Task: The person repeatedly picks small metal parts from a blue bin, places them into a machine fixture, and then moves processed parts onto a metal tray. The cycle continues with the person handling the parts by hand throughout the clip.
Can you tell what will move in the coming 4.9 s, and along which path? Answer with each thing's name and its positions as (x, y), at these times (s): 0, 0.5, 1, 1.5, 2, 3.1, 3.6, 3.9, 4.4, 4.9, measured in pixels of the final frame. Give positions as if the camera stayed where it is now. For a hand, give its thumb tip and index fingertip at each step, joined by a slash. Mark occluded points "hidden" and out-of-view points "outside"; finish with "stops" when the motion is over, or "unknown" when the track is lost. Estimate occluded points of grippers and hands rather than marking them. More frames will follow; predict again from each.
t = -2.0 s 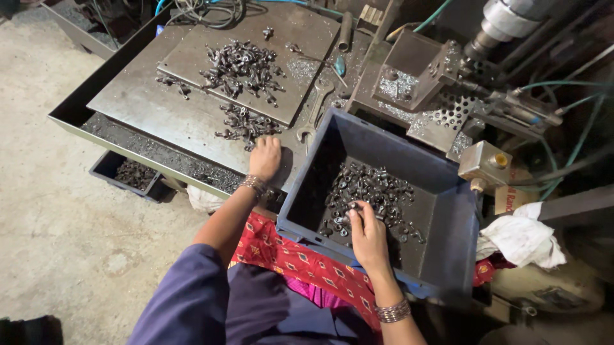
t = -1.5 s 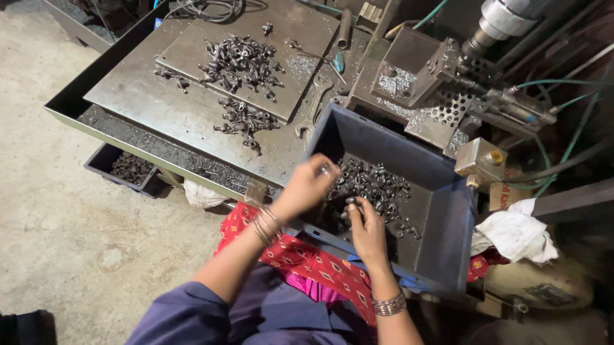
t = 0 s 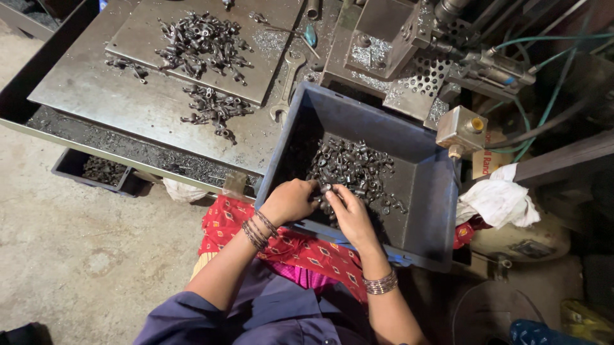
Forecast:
handful of small metal parts: (313, 196) (314, 193) (324, 193) (324, 195) (323, 190) (322, 187) (325, 190) (327, 187) (332, 182) (326, 190)
small dark metal part: (326, 189) (326, 190) (404, 135) (437, 50) (440, 66) hidden hidden hidden hidden hidden
left hand: (316, 204)/(314, 191) (317, 200)/(313, 189) (324, 198)/(320, 189) (324, 202)/(323, 189) (324, 197)/(323, 184) (325, 192)/(323, 180) (328, 198)/(327, 183) (330, 196)/(334, 160) (330, 193)/(338, 165) (328, 196)/(328, 181)
right hand: (328, 194)/(325, 191) (326, 196)/(323, 193) (423, 122)/(407, 119) (455, 31)/(439, 49) (435, 68)/(437, 55) (449, 79)/(470, 68) (485, 142)/(481, 124) (374, 178)/(377, 161) (345, 181)/(347, 177) (337, 187)/(339, 178)

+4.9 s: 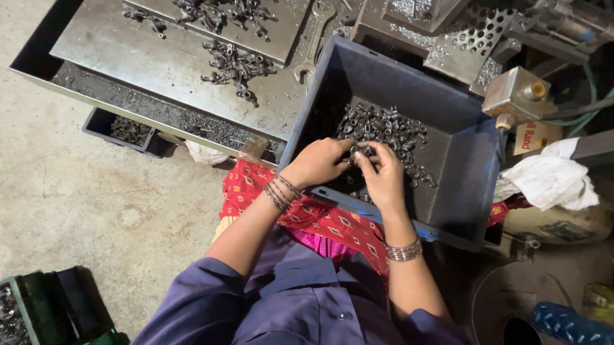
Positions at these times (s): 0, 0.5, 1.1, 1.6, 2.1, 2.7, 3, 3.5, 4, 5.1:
small dark metal part: (363, 150) (367, 149) (363, 149) (361, 151) (359, 152) (359, 157) (359, 160) (379, 157) (476, 17) outside
left hand: (347, 163)/(349, 146) (356, 164)/(348, 145) (352, 164)/(346, 148) (349, 167)/(344, 151) (347, 166)/(345, 150) (347, 172)/(343, 157) (349, 173)/(342, 157) (351, 172)/(345, 154) (345, 170)/(342, 156) (343, 167)/(338, 154)
right hand: (358, 154)/(362, 144) (364, 153)/(369, 147) (363, 156)/(365, 143) (361, 158)/(363, 145) (361, 158)/(364, 145) (356, 163)/(359, 158) (355, 163)/(361, 160) (387, 147)/(377, 150) outside outside

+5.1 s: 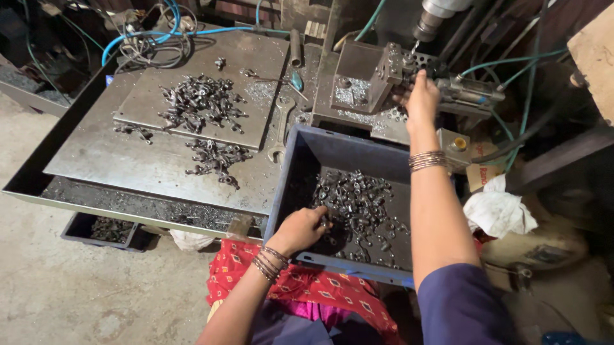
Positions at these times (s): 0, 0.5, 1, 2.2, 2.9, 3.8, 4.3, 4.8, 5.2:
right hand: (421, 64)/(409, 67) (466, 162)/(459, 148) (388, 201)/(387, 183) (333, 239)/(332, 219) (331, 240)/(332, 220) (331, 240)/(332, 219) (331, 241)/(331, 222) (332, 242)/(333, 221) (334, 242)/(336, 221)

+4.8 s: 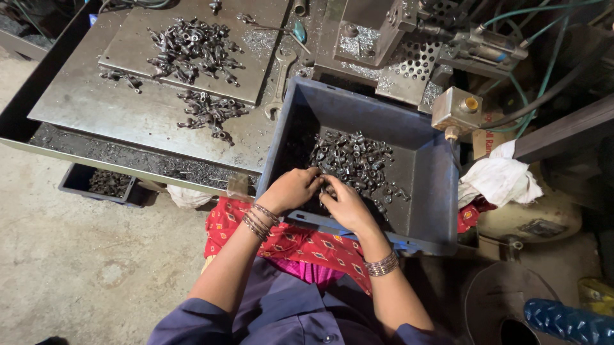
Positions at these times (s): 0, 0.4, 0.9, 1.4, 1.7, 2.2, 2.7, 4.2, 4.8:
handful of small metal parts: (314, 179) (316, 179) (318, 164) (312, 180) (313, 179) (310, 180) (313, 180) hidden hidden
small dark metal part: (325, 186) (327, 186) (351, 157) (414, 47) (422, 39) (428, 34) (426, 30) hidden hidden
left hand: (322, 179)/(317, 176) (324, 180)/(318, 177) (324, 170)/(319, 157) (322, 185)/(313, 177) (322, 185)/(315, 173) (319, 184)/(313, 174) (320, 185)/(315, 173) (310, 154)/(312, 142) (246, 127)/(227, 113)
right hand: (322, 195)/(325, 176) (324, 195)/(328, 175) (348, 160)/(346, 147) (424, 16)/(413, 29) (431, 17)/(424, 35) (423, 28)/(429, 15) (442, 9)/(421, 15) (399, 184)/(392, 165) (386, 187)/(384, 178)

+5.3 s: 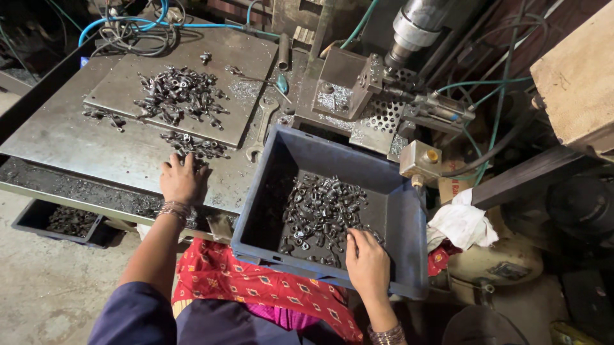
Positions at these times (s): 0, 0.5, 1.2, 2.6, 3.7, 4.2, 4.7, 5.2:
handful of small metal parts: (190, 161) (182, 163) (220, 187) (301, 226) (295, 227) (301, 238) (305, 233) (301, 232)
small dark metal part: hidden hidden hidden (324, 221) (320, 233) (382, 116) (395, 112) (389, 97)
left hand: (208, 168)/(192, 156) (194, 159)/(189, 156) (209, 161)/(227, 172) (311, 227)/(311, 227) (307, 230)/(305, 223) (311, 239)/(303, 233) (314, 234)/(305, 231) (310, 231)/(303, 226)
right hand: (351, 236)/(350, 230) (350, 240)/(351, 235) (344, 242)/(346, 234) (327, 228)/(321, 221) (326, 227)/(321, 222) (390, 88)/(381, 96) (389, 101)/(393, 118) (390, 86)/(396, 85)

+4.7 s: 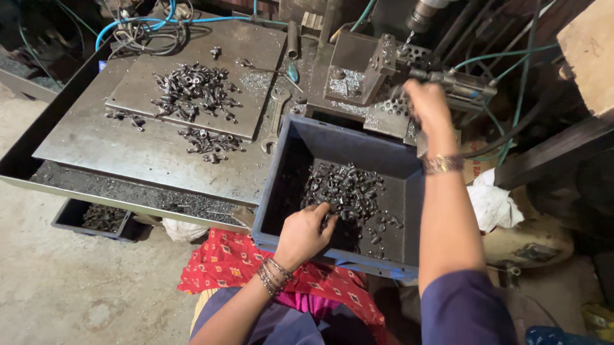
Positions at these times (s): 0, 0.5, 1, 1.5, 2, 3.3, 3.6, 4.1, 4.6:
handful of small metal parts: (325, 218) (322, 217) (320, 214) (319, 216) (319, 207) (316, 209) (308, 202) (312, 208) (313, 211)
small dark metal part: (411, 92) (404, 77) hidden hidden hidden hidden hidden hidden hidden
small dark metal part: hidden hidden hidden hidden hidden (331, 204) (325, 217) (330, 224) (331, 219)
left hand: (335, 218)/(325, 215) (330, 216)/(323, 211) (328, 215)/(321, 208) (326, 219)/(319, 209) (320, 220)/(313, 181) (323, 215)/(318, 196) (317, 202)/(307, 189) (324, 209)/(316, 199) (323, 213)/(322, 207)
right hand: (405, 81)/(409, 99) (405, 65)/(411, 64) (425, 104)/(432, 95) (447, 142)/(444, 137) (341, 202)/(341, 189) (338, 206)/(336, 200) (327, 219)/(324, 213) stops

